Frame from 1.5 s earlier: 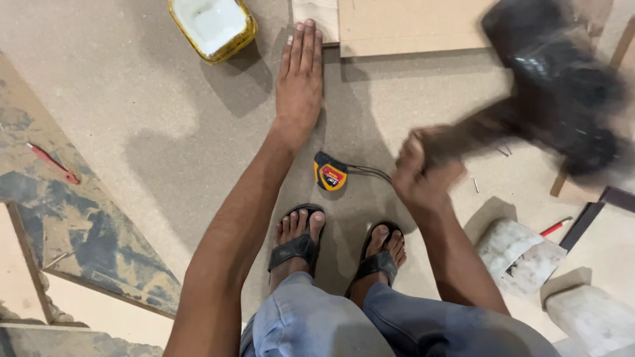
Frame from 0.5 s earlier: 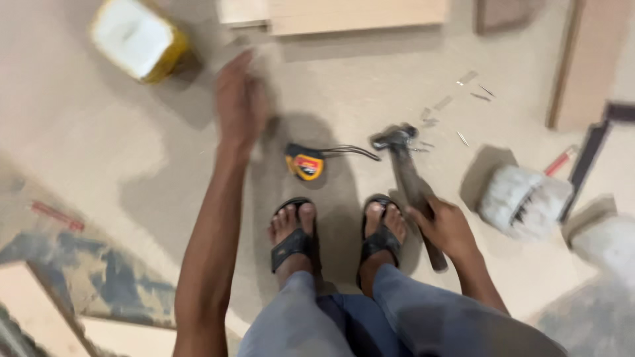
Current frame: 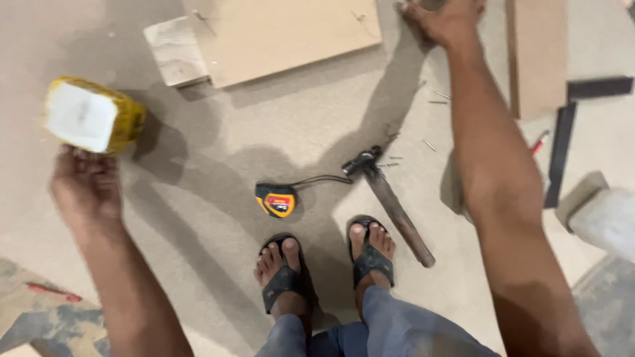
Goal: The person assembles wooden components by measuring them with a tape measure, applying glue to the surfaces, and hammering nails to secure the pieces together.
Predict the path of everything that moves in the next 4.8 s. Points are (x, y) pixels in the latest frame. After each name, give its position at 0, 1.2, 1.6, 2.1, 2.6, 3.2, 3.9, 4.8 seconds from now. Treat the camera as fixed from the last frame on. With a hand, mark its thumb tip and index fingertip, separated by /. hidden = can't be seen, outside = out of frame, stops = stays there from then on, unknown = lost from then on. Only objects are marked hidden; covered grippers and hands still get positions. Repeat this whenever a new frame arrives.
ball-peen hammer: (390, 201) (390, 201) (390, 201) (382, 191) (341, 198) (327, 197) stops
yellow and black tape measure: (276, 200) (276, 200) (257, 189) (431, 146) (382, 135) (376, 156) (366, 117) (368, 110)
wooden panel with attached pale block: (278, 35) (278, 35) (278, 35) (278, 35) (278, 35) (278, 35) (269, 35) (258, 39)
stained brown board with cut corners: hidden (98, 152) (41, 164) stops
left hand: (58, 153)/(71, 132) (90, 169)/(104, 167) (71, 211)/(31, 206) (345, 166)/(345, 142) (292, 181)/(292, 152) (321, 70)/(316, 64) (303, 50)/(313, 23) (303, 46)/(313, 26)

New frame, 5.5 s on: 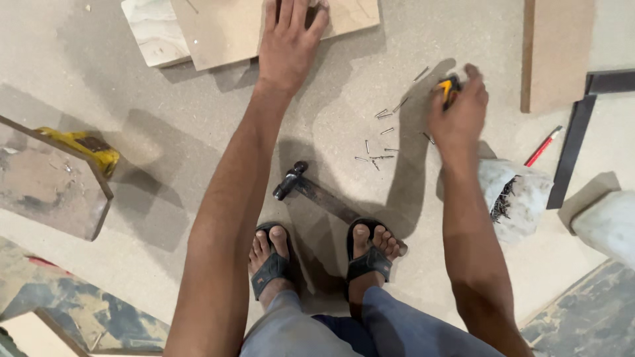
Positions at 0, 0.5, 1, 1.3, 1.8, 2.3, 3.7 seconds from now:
ball-peen hammer: (332, 204) (333, 184) (434, 61) (411, 50) (624, 160) (518, 35) (482, 77)
yellow and black tape measure: (449, 92) (443, 105) stops
wooden panel with attached pale block: (253, 28) (252, 35) (248, 17) outside outside outside (307, 229)
left hand: (309, 28)/(320, 7) (311, 26)/(323, 1) (307, 19)/outside (308, 21)/outside (307, 25)/(318, 3) (307, 11)/outside outside
right hand: (438, 91)/(468, 63) (332, 190)/(340, 168) (414, 83)/(426, 69) (404, 94)/(417, 81) (473, 121)/(490, 95) (456, 85)/(473, 79) (393, 75)/(579, 8)

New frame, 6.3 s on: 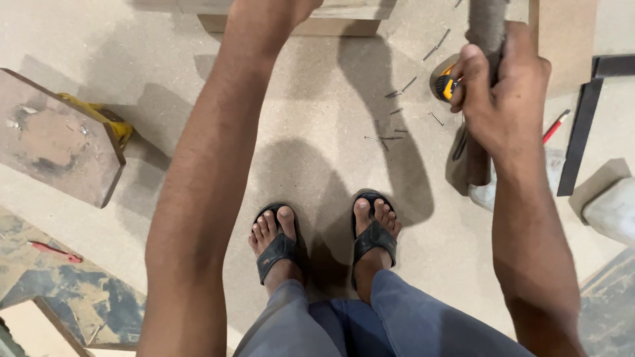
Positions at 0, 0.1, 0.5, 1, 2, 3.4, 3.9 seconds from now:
ball-peen hammer: (484, 50) (466, 52) (466, 49) (431, 90) (422, 8) (422, 8) (457, 62)
wooden panel with attached pale block: (308, 14) (309, 16) hidden hidden (300, 45) hidden (260, 31)
right hand: (469, 50)/(473, 50) (457, 50)/(469, 46) (449, 64)/(454, 69) (419, 83)/(425, 86) (385, 31)/(389, 17) (411, 62)/(438, 13) (444, 57)/(463, 21)

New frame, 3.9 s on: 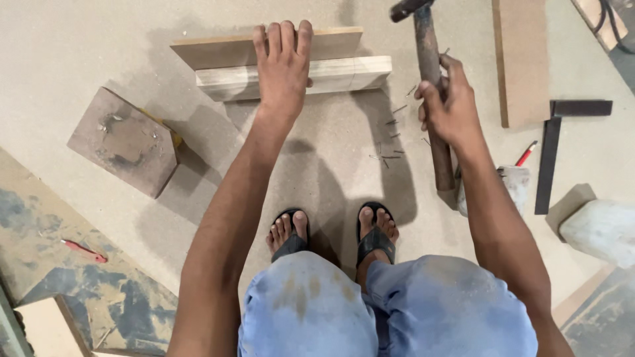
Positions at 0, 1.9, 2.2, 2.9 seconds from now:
ball-peen hammer: (433, 87) (419, 117) stops
wooden panel with attached pale block: (283, 64) hidden hidden (312, 65)
right hand: (424, 86)/(435, 62) (418, 91)/(425, 74) (394, 81)/(397, 72) (430, 89)/(449, 85)

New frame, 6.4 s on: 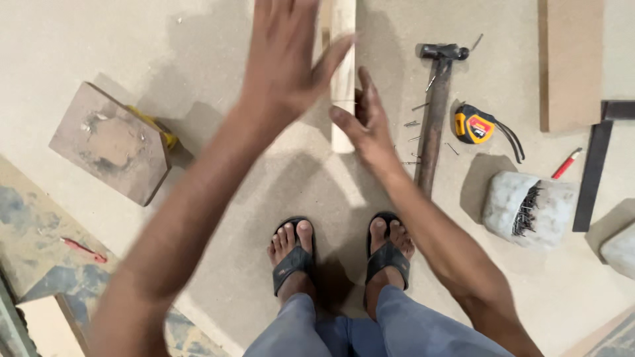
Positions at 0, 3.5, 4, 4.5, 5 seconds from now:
ball-peen hammer: (435, 119) (419, 115) (472, 117) (476, 112) (477, 117)
wooden panel with attached pale block: (340, 69) hidden hidden (294, 34) (318, 34)
right hand: (327, 110)/(364, 63) (400, 122)/(410, 90) (462, 120)/(470, 96) (469, 120)/(477, 104) (470, 120)/(475, 110)

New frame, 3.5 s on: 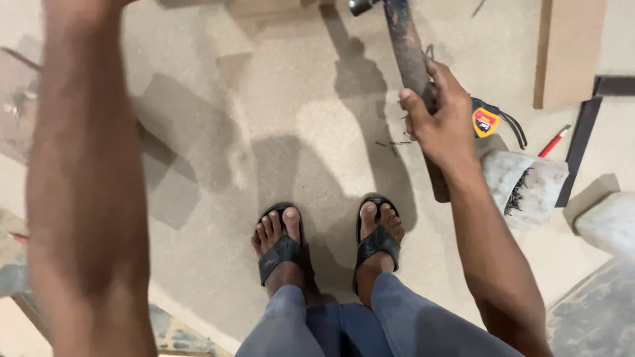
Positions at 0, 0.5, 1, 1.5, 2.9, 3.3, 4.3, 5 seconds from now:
ball-peen hammer: (417, 84) (485, 92) (492, 88) (491, 93) (458, 13) (448, 15) outside (546, 2)
right hand: (403, 94)/(418, 56) (470, 96)/(481, 69) (477, 97)/(487, 79) (476, 97)/(482, 85) (456, 59)/(476, 61) (438, 65)/(455, 59) (415, 40)/(421, 32) (390, 54)/(400, 37)

